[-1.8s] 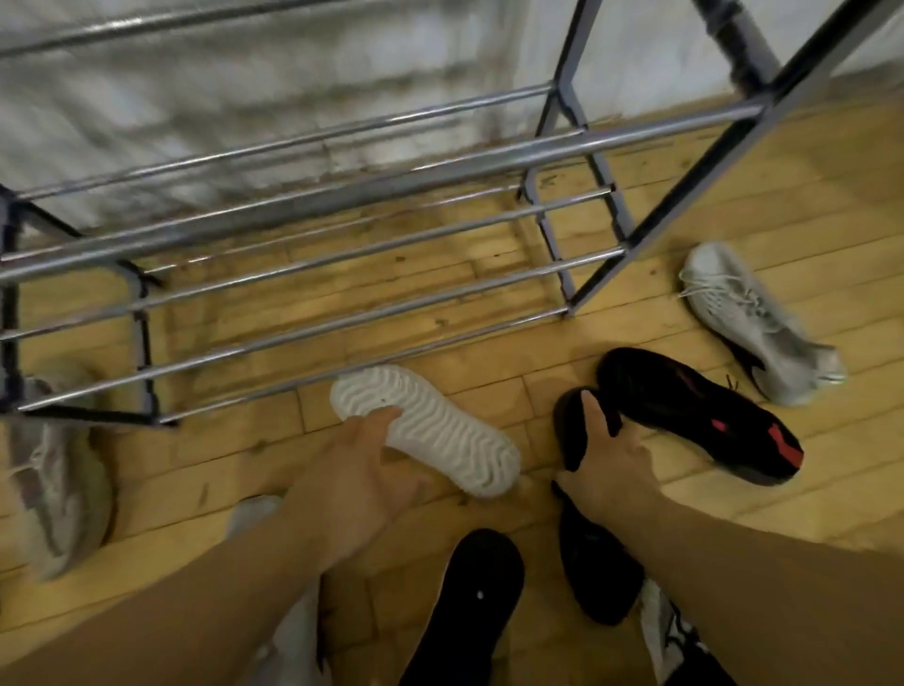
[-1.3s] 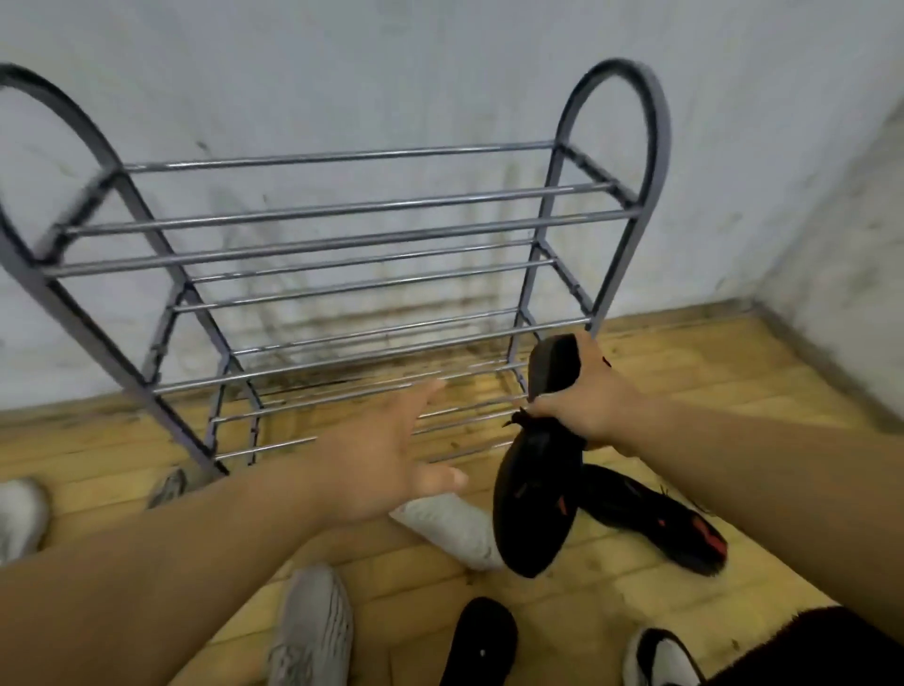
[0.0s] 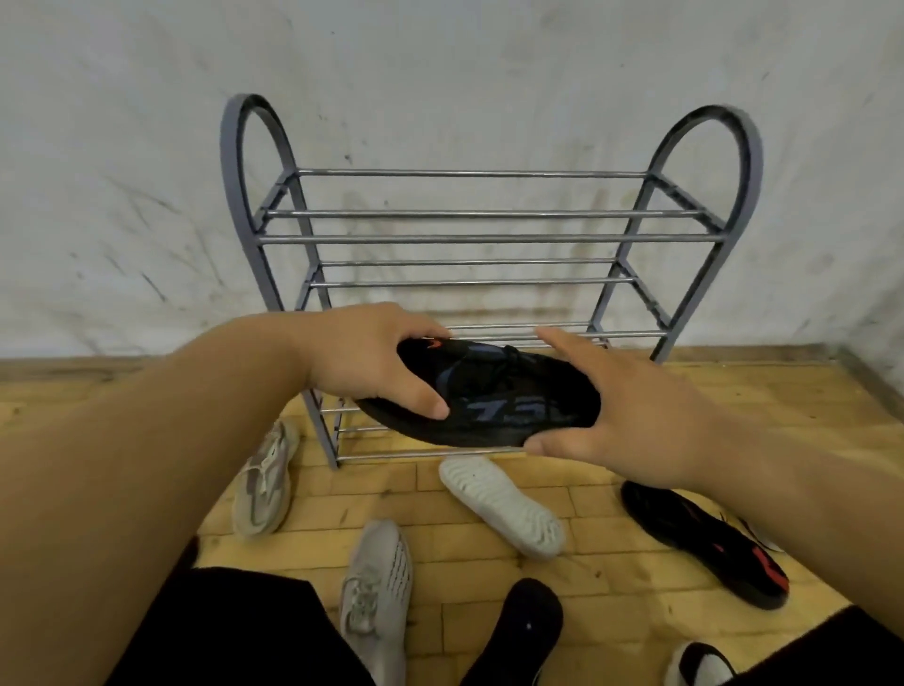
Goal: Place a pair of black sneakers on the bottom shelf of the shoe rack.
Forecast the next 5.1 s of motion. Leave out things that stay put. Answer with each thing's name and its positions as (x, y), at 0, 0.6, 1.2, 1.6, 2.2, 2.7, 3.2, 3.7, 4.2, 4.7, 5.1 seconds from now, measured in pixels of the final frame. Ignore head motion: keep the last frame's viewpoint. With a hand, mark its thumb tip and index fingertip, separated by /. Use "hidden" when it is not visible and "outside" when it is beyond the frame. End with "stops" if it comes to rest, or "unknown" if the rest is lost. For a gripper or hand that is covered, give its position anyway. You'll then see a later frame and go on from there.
black sneaker with orange marks: (483, 395) outside outside outside outside (8, 663) (59, 599) outside (524, 244) (632, 362) (580, 402)
black and white patterned sneaker: hidden outside outside outside outside outside outside outside (343, 280) (420, 438) (394, 486)
left hand: (455, 414)/(464, 353) outside outside outside outside outside outside outside (327, 169)/(310, 147) (482, 392)/(443, 319) (468, 431)/(445, 325)
right hand: (526, 449)/(534, 319) (35, 599)/(71, 484) outside outside outside (47, 677)/(96, 581) (81, 626)/(143, 544) outside/(63, 356) (537, 289)/(564, 202) (633, 375)/(661, 308) (586, 417)/(604, 342)

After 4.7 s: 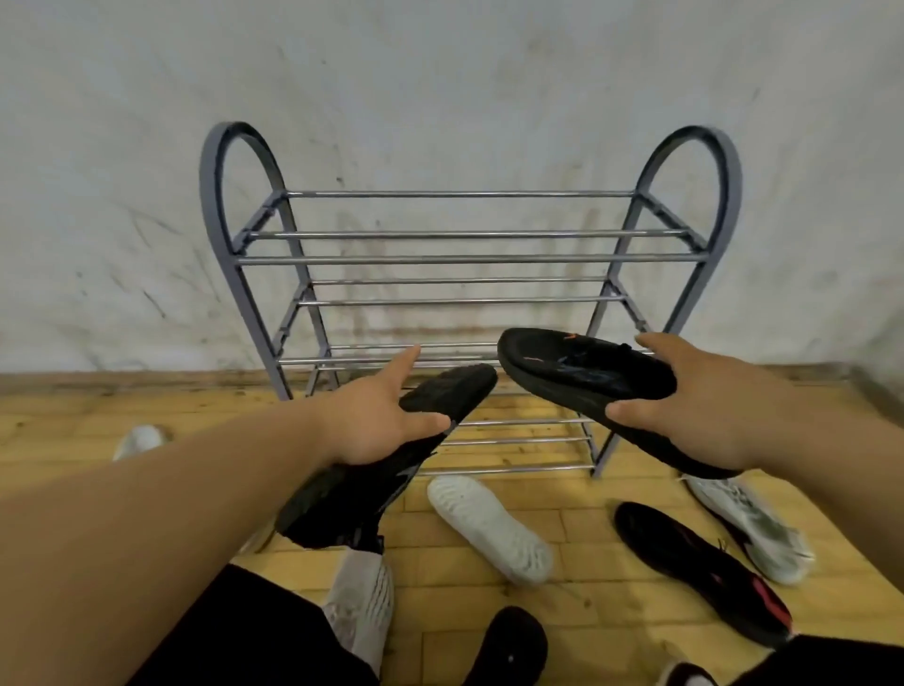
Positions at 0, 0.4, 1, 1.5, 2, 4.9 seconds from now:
black sneaker with orange marks: (600, 385) (550, 425) (511, 475) (438, 507) (379, 518) (863, 505)
black and white patterned sneaker: (384, 460) (362, 500) (373, 525) stops
black sneaker with white trim and green stripes: (508, 649) (508, 649) (508, 649) (508, 649) outside hidden
left hand: (451, 414)/(418, 338) (436, 453)/(420, 345) (460, 532)/(489, 409) (425, 538)/(413, 467) (368, 545)/(354, 489) (873, 592)/(793, 444)
right hand: (601, 399)/(636, 329) (554, 441)/(579, 364) (548, 519)/(540, 405) (598, 629)/(570, 537) (525, 674)/(481, 620) outside

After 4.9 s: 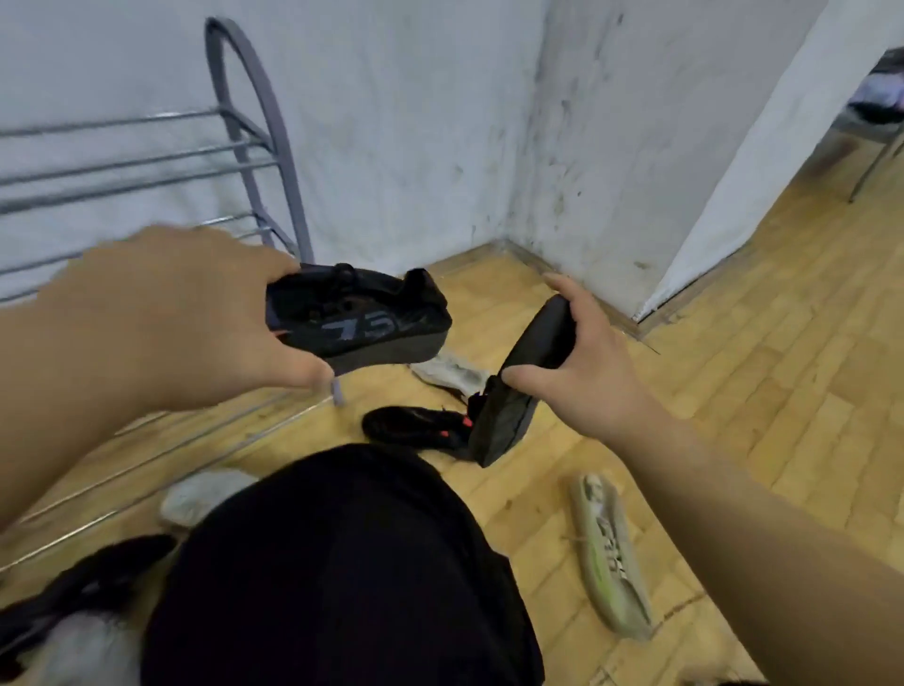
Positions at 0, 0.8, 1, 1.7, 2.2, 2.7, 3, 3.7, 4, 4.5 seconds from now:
black sneaker with orange marks: (353, 320) outside outside outside outside outside outside (72, 123) (96, 153) (3, 109)
black sneaker with orange marks: (520, 382) outside outside outside outside outside outside outside outside outside
left hand: (353, 380)/(315, 294) outside outside outside outside outside outside (8, 180)/outside outside outside
right hand: (510, 370)/(546, 275) outside outside outside/(1, 36) outside outside (24, 83)/(2, 80) (96, 169)/(117, 98) (88, 181)/(115, 104) (3, 158)/(32, 68)

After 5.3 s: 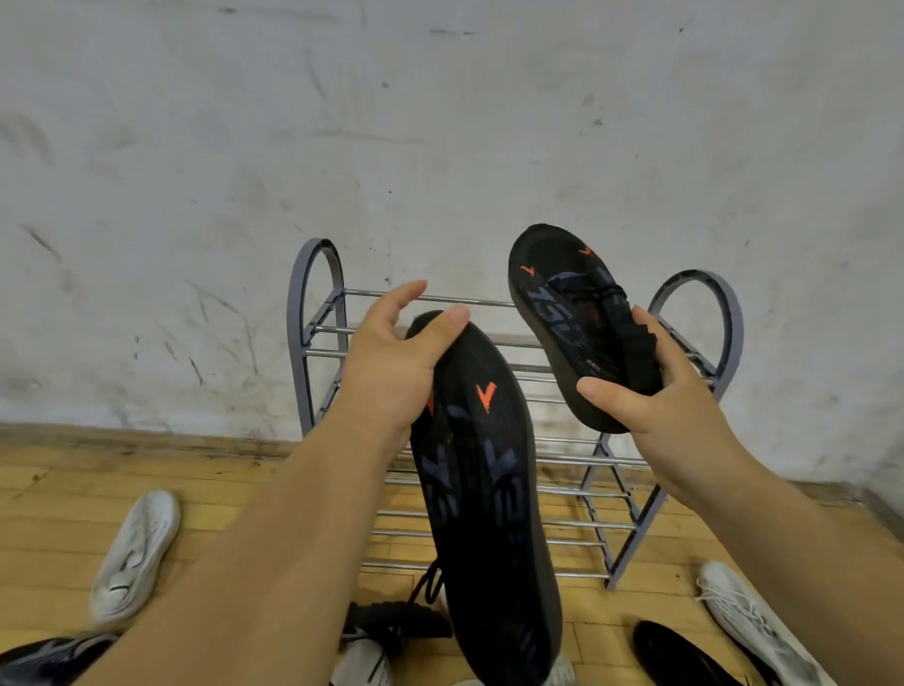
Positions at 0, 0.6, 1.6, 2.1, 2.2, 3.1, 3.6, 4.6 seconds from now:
black sneaker with orange marks: (582, 325) (526, 336) (608, 379) (578, 372) (579, 372) (613, 394) (612, 568) (433, 531)
black sneaker with orange marks: (483, 495) (527, 519) (449, 338) (499, 369) (496, 373) (464, 524) (358, 601) (376, 535)
left hand: (461, 305)/(432, 277) (492, 328)/(479, 302) (460, 356)/(446, 300) (502, 349)/(465, 319) (501, 357)/(468, 324) (457, 488)/(495, 458) (373, 564)/(404, 554) (364, 539)/(362, 516)
right hand: (579, 379)/(620, 301) (566, 403)/(574, 326) (637, 372)/(650, 334) (599, 380)/(611, 340) (602, 381)/(611, 343) (663, 415)/(633, 368) (645, 539)/(596, 516) (445, 534)/(449, 514)

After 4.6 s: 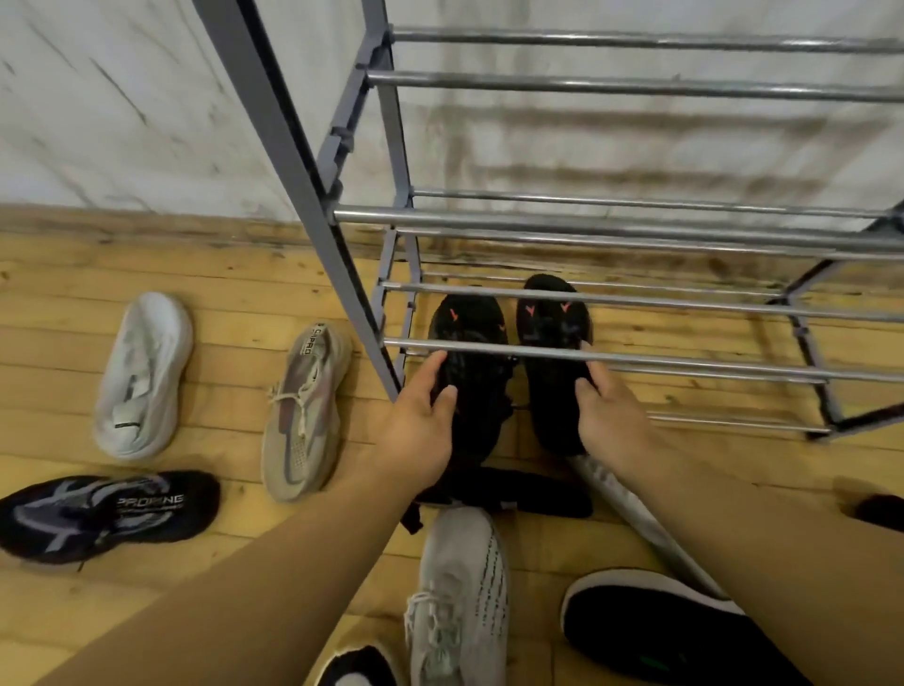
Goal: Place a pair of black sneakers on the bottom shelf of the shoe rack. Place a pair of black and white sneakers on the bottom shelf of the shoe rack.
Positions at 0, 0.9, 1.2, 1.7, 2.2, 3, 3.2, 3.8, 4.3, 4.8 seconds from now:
black sneaker with orange marks: (555, 364) (558, 351) (559, 349) (516, 327) (509, 334) stops
black sneaker with orange marks: (470, 375) (465, 348) (452, 314) (445, 321) (428, 335) stops
black and white patterned sneaker: (501, 491) (501, 491) (501, 491) (501, 491) (484, 485) (317, 520) (265, 530) (325, 499) (341, 499) (356, 516)
black and white patterned sneaker: (109, 515) (109, 515) (109, 515) (109, 515) (109, 515) (109, 515) (109, 515) (109, 515) (190, 571) (241, 576)
left hand: (451, 382)/(443, 345) (479, 410)/(442, 341) (475, 388)/(439, 335) (451, 402)/(428, 351) (430, 486)/(413, 433) (214, 557)/(223, 513) (167, 584)/(177, 536) (162, 509)/(107, 478) (235, 603)/(252, 559) (290, 613)/(236, 549)
right hand: (582, 373)/(582, 340) (525, 438)/(561, 357) (523, 440)/(560, 358) (492, 395)/(523, 333) (538, 509)/(524, 438) (372, 445)/(370, 367) (305, 499)/(318, 400) (342, 521)/(342, 460) (366, 523)/(361, 465) (384, 555)/(383, 490)

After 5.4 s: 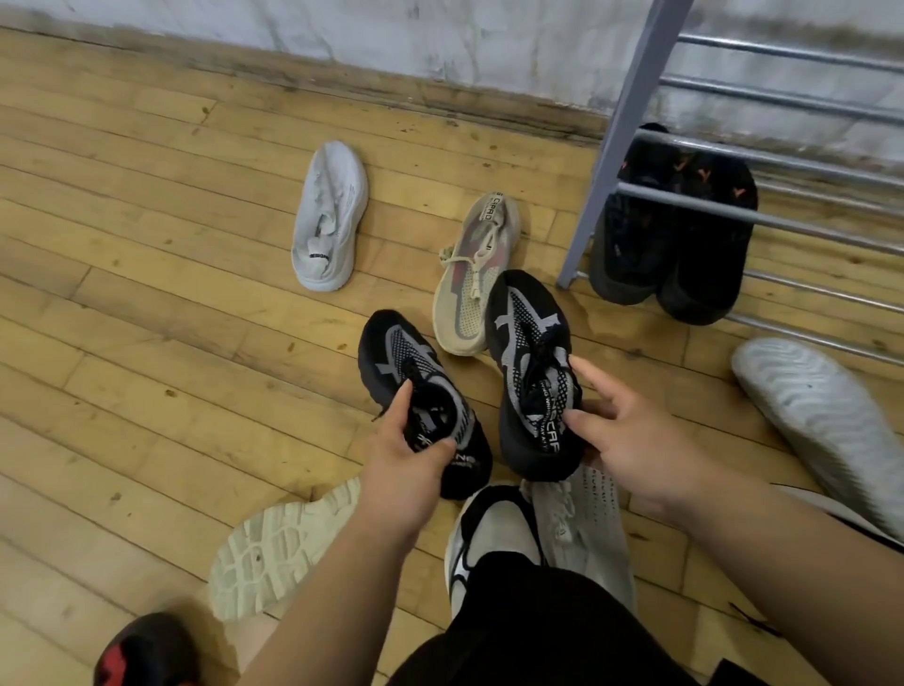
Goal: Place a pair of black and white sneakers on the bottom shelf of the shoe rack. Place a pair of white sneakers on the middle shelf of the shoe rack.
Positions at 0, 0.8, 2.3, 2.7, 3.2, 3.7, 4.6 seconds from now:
black and white patterned sneaker: (534, 375) (783, 301) (805, 141) stops
black and white patterned sneaker: (422, 402) (621, 338) (686, 122) stops
white knit sneaker with black dashes: (582, 535) (582, 535) (582, 535) (582, 535) (575, 500) (642, 473) (635, 471)
white sneaker with ridged sole: (822, 427) (822, 427) (822, 427) (822, 427) (822, 427) (822, 427) (900, 440)
left hand: (448, 438)/(410, 377) (610, 441)/(625, 337) (729, 205)/(683, 104) (723, 248)/(674, 128) (583, 455)/(559, 416) (657, 479)/(632, 408) (656, 433)/(651, 375)
right hand: (566, 413)/(561, 349) (858, 398)/(883, 300) (754, 238)/(841, 125) (795, 251)/(899, 148) (612, 503)/(599, 481) (710, 447)/(692, 410) (882, 417)/(884, 367)

